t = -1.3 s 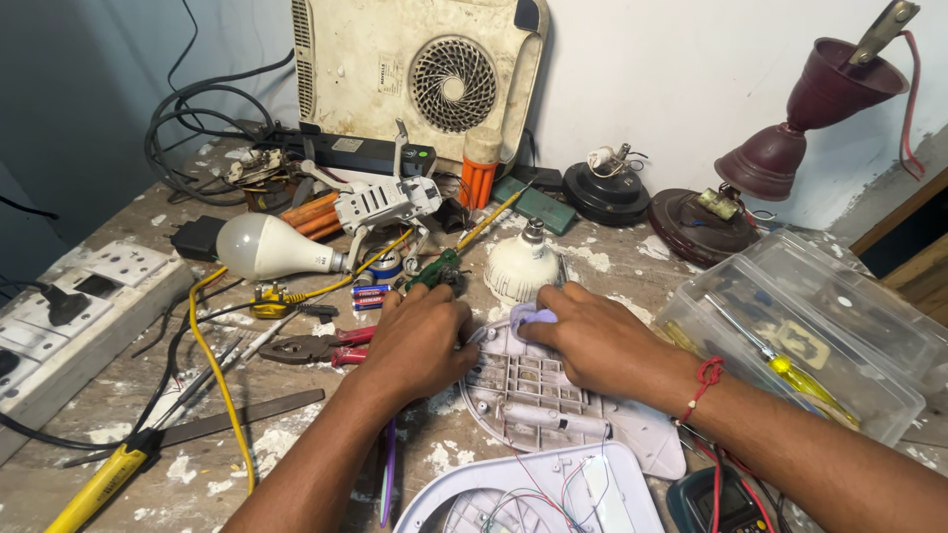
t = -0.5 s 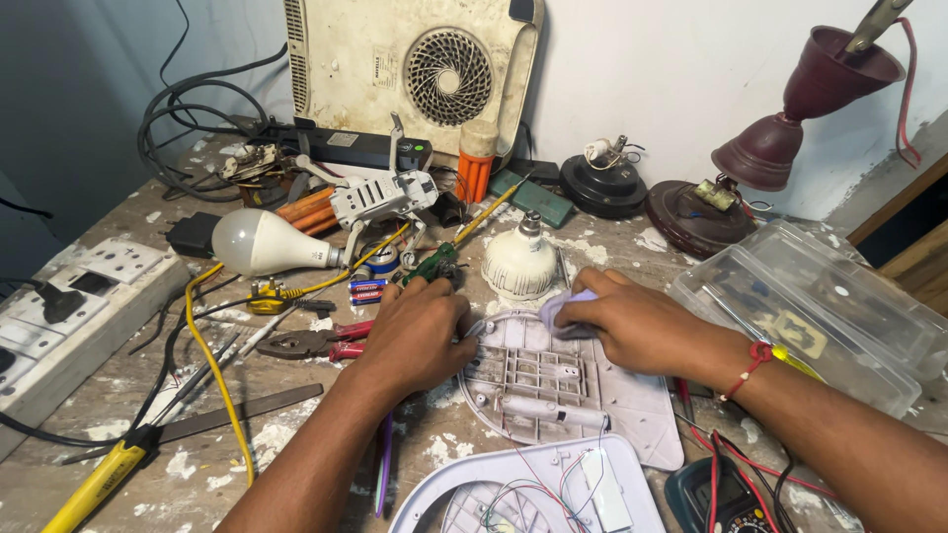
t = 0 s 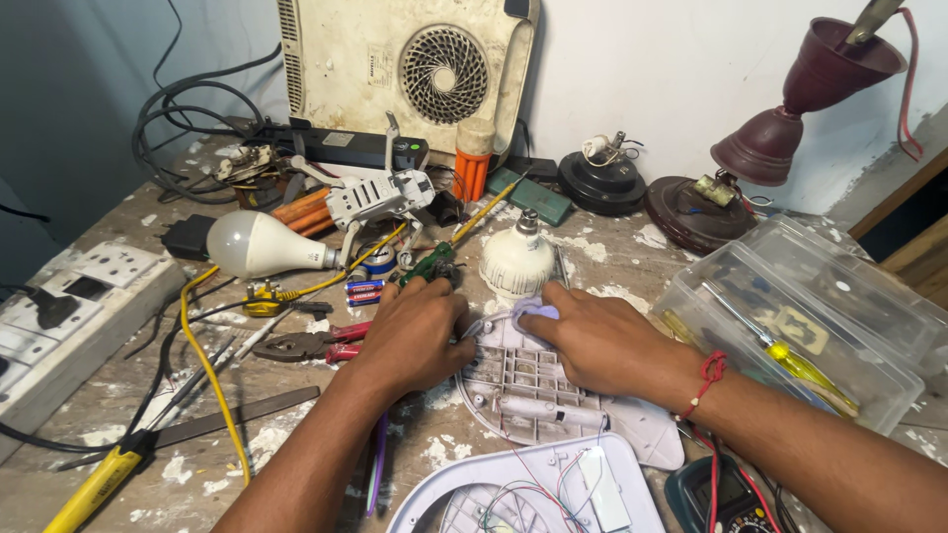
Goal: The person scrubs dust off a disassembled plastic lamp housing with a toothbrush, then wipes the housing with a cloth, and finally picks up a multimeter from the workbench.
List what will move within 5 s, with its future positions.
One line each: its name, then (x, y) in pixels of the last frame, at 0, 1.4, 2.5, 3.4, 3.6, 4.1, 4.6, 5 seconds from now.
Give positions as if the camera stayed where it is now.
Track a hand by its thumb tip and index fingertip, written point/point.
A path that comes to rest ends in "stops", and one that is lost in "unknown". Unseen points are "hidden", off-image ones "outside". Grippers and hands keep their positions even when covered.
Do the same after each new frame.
purple cloth: (533, 312) (574, 327) (574, 328) (588, 305) (568, 321) (599, 325) (564, 330) (541, 341)
right hand: (567, 350)/(522, 323) (615, 345)/(573, 350) (614, 354)/(560, 348) (600, 330)/(570, 311) (598, 343)/(555, 329) (645, 349)/(592, 335) (599, 359)/(550, 341) (568, 366)/(527, 352)

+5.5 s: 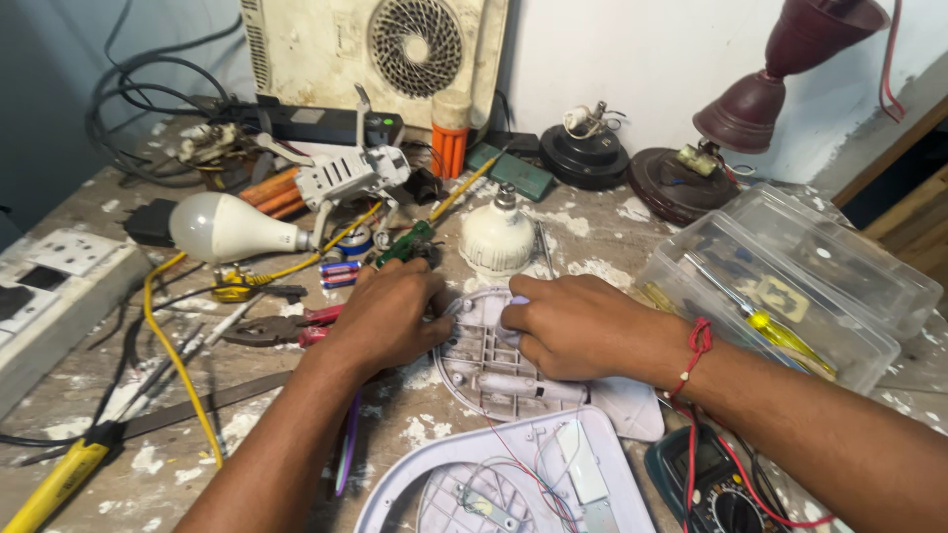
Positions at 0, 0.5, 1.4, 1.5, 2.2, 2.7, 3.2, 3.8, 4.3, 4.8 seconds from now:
purple cloth: (512, 317) (511, 315) (515, 345) (511, 342) (533, 314) (474, 312) (491, 314) (475, 301) (513, 298) (475, 304)
right hand: (530, 341)/(520, 335) (537, 332)/(508, 324) (544, 363)/(510, 352) (535, 363)/(510, 348) (536, 341)/(532, 310) (500, 346)/(462, 334) (513, 322)/(486, 317) (494, 327)/(465, 318) (548, 323)/(502, 309) (512, 334)/(471, 322)

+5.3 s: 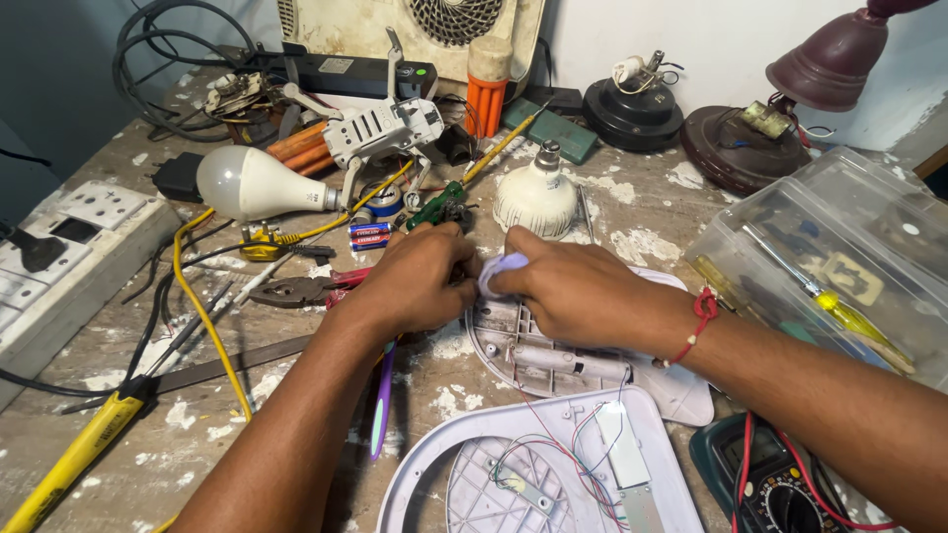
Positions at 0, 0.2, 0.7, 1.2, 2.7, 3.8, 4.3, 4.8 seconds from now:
purple cloth: (501, 274) (496, 288) (511, 299) (514, 297) (508, 295) (520, 271) (501, 264) (494, 254)
left hand: (468, 292)/(467, 280) (470, 291)/(468, 278) (473, 290)/(472, 278) (475, 288)/(473, 278) (473, 282)/(475, 270) (463, 294)/(470, 279) (461, 311)/(464, 280) (452, 312)/(455, 285)
right hand: (534, 303)/(489, 292) (538, 322)/(491, 314) (564, 320)/(508, 329) (560, 316)/(510, 323) (551, 330)/(488, 312) (545, 309)/(502, 284) (522, 297)/(490, 281) (515, 290)/(481, 274)

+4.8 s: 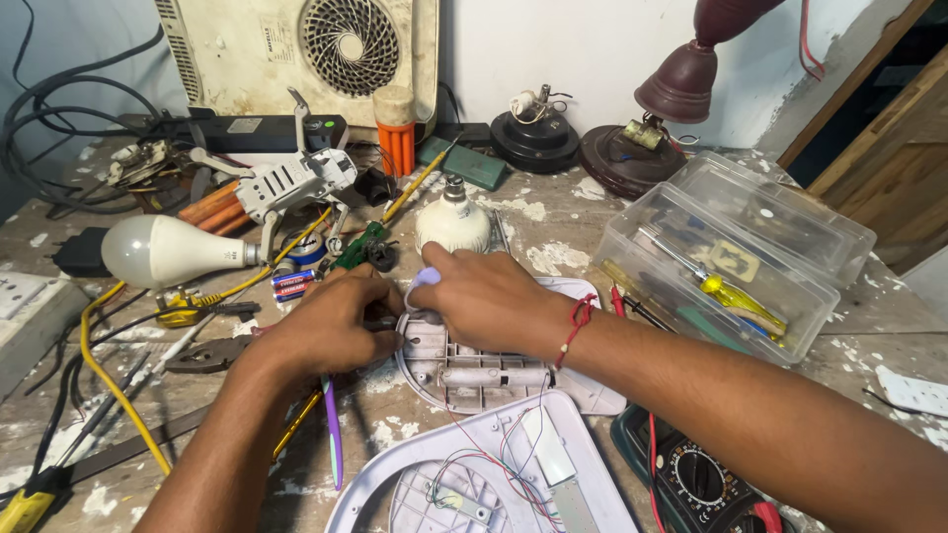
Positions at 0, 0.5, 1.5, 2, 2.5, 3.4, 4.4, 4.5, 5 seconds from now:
purple cloth: (424, 283) (493, 271) (465, 286) (449, 296) (444, 295) (448, 309) (435, 325) stops
left hand: (393, 345)/(393, 317) (405, 334)/(404, 310) (414, 333)/(406, 312) stops
right hand: (448, 314)/(414, 304) (504, 268)/(490, 252) (490, 306)/(456, 300) (483, 322)/(445, 317) (484, 316)/(439, 312) (492, 337)/(451, 338) (474, 339)/(440, 355) (478, 335)/(445, 355) (482, 327)/(449, 344)

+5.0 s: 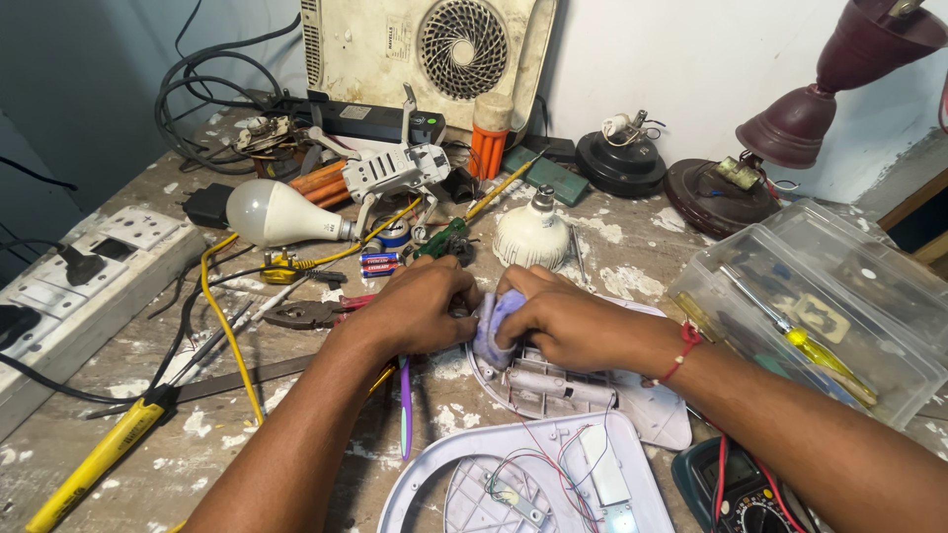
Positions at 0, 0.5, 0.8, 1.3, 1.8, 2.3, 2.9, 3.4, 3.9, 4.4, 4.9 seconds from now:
purple cloth: (498, 324) (540, 348) (563, 356) (564, 371) (557, 359) (538, 367) (543, 358) (545, 375) (538, 380) (540, 383) (531, 379)
right hand: (539, 340)/(504, 351) (579, 382)/(532, 370) (609, 392)/(554, 377) (588, 421)/(563, 399) (545, 365)/(536, 349) (530, 404)/(518, 343) (547, 383)/(532, 339) (565, 408)/(539, 396) (578, 409)/(542, 409) (559, 407)/(533, 401) (578, 409)/(542, 407)

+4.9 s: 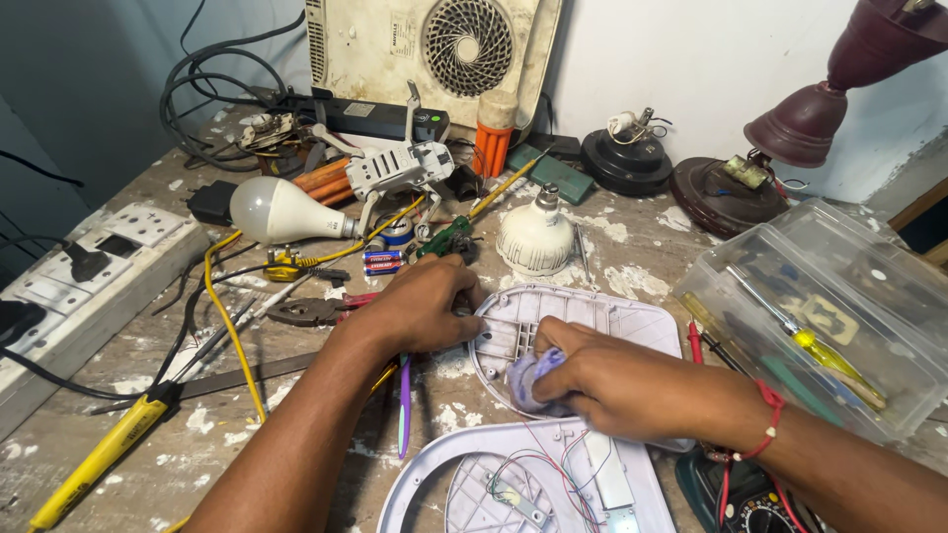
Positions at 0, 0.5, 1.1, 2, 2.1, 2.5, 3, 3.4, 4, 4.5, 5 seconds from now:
purple cloth: (535, 379) (549, 380) (572, 382) (577, 382) (568, 383) (609, 340) (559, 370) (594, 311) (570, 345) (559, 339) (575, 349)
ribbed white plastic lamp housing panel: (581, 361) (575, 357) (577, 355) (576, 356) (576, 357) (576, 363) (576, 360) (580, 366) (578, 366) (567, 366) (555, 366)
left hand: (476, 330)/(471, 308) (473, 330)/(472, 307) (473, 329)/(470, 307) (472, 329)/(469, 307) (472, 329)/(470, 306) (473, 329)/(471, 305) (473, 331)/(471, 307) (474, 332)/(470, 309) (473, 336)/(470, 308) (464, 333)/(458, 309) (453, 335)/(452, 311)
right hand: (582, 410)/(545, 407) (592, 414)/(548, 399) (625, 419)/(572, 409) (620, 412)/(581, 403) (618, 416)/(573, 411) (647, 374)/(608, 366) (615, 405)/(568, 400) (640, 349)/(593, 339) (596, 370)/(567, 361) (584, 365)/(552, 352) (604, 373)/(573, 368)

